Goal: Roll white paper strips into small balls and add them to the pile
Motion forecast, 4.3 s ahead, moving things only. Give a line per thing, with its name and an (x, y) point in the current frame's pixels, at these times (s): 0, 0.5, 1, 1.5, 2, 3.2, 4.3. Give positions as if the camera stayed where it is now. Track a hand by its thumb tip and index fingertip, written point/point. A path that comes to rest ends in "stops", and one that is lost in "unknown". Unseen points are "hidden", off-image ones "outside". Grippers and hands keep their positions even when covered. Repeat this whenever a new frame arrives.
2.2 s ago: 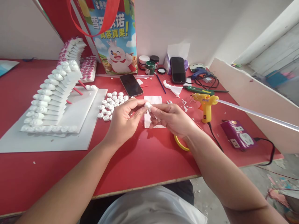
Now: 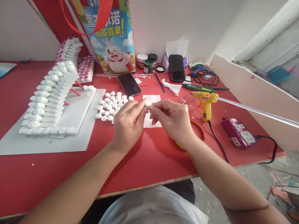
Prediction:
white rolled paper ball: (148, 103) (149, 107) (148, 105) (149, 106) (146, 106) (149, 110) (147, 107)
right hand: (147, 106)/(151, 114) (150, 109)/(150, 114) (152, 108)/(153, 116) (151, 100)/(150, 110) (149, 108)/(148, 111) (152, 110)/(150, 116) (146, 107)/(153, 110)

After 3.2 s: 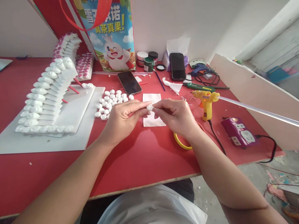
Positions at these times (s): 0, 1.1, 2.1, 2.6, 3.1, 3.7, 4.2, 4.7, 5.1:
left hand: (150, 111)/(154, 104) (150, 106)/(151, 105) (153, 107)/(148, 107) (152, 110)/(148, 105) (154, 113)/(148, 109) (150, 111)/(150, 111) (150, 112)/(151, 113) (154, 113)/(151, 111) (149, 109)/(146, 106)
right hand: (153, 109)/(151, 115) (147, 105)/(154, 109) (154, 110)/(151, 113) (151, 109)/(151, 116) (152, 112)/(152, 116) (143, 117)/(153, 118) (145, 117)/(154, 117) (145, 112)/(156, 119) (176, 115)/(192, 126)

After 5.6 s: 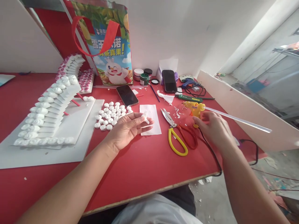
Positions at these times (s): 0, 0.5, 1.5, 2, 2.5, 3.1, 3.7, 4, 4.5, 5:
yellow hot glue gun: (196, 109) (207, 108) (173, 126) (172, 127) (173, 127) (176, 126) (177, 127) (176, 128) (188, 122) (200, 113)
left hand: (146, 118)/(145, 117) (144, 117)/(141, 114) (147, 118)/(144, 117) (147, 117)/(145, 117) (148, 117)/(145, 117) (150, 122)/(147, 118) (151, 123)/(148, 119) (150, 122)/(147, 118) (148, 118)/(145, 117) (147, 117)/(146, 117)
right hand: (194, 118)/(200, 119) (194, 112)/(193, 118) (165, 133)/(173, 144) (166, 135)/(176, 146) (166, 135)/(178, 146) (168, 134)/(176, 146) (168, 135)/(180, 146) (168, 136)/(179, 149) (178, 127)/(181, 133) (191, 116)/(199, 124)

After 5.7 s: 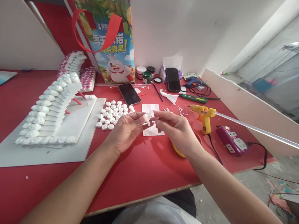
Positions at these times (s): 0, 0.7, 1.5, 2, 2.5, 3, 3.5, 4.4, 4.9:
left hand: (149, 116)/(149, 115) (149, 114)/(150, 116) (151, 117)/(150, 120) (151, 116)/(150, 120) (151, 117)/(147, 121) (151, 118)/(149, 120) (151, 118)/(150, 120) (149, 117)/(145, 115) (150, 117)/(146, 117)
right hand: (157, 122)/(152, 115) (153, 121)/(148, 114) (156, 124)/(146, 119) (154, 121)/(145, 118) (155, 124)/(145, 119) (156, 124)/(146, 120) (155, 122)/(150, 121) (152, 124)/(152, 121) (152, 127)/(148, 124)

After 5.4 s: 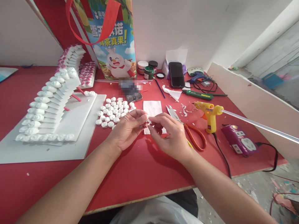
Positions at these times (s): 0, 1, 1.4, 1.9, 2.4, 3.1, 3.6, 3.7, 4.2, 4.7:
left hand: (151, 115)/(146, 116) (152, 116)/(146, 117) (152, 116)/(146, 118) (148, 111)/(147, 115) (149, 114)/(147, 111) (155, 122)/(150, 116) (151, 120)/(148, 118) (150, 118)/(149, 117) (151, 120)/(156, 116) (152, 118)/(156, 117)
right hand: (152, 127)/(148, 124) (151, 127)/(149, 126) (151, 127)/(149, 126) (160, 123)/(152, 115) (155, 125)/(145, 114) (164, 119)/(154, 113) (160, 119)/(155, 115) (158, 116)/(157, 116) (150, 118)/(155, 118) (149, 120)/(154, 120)

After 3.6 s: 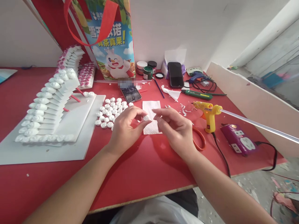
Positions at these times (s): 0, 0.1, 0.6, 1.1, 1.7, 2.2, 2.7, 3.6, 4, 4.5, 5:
scissors with yellow and red handles: (194, 133) (194, 133) (194, 133) (194, 133) (194, 133) (194, 133) (194, 133) (194, 133) (180, 127) (186, 127) (166, 131)
left hand: (150, 120)/(147, 118) (148, 118)/(148, 117) (150, 120)/(154, 116) (150, 118)/(154, 117) (150, 118)/(152, 114) (149, 115)/(148, 111) (150, 116)/(147, 116) (149, 115)/(148, 114) (149, 117)/(148, 112) (147, 117)/(145, 112) (152, 119)/(147, 114)
right hand: (159, 119)/(153, 115) (156, 115)/(155, 116) (149, 118)/(154, 118) (147, 120)/(153, 120) (152, 120)/(155, 119) (165, 107)/(163, 122) (158, 119)/(148, 118) (171, 117)/(169, 120) (186, 139)/(187, 131) (177, 137)/(183, 125) (155, 149)/(166, 129)

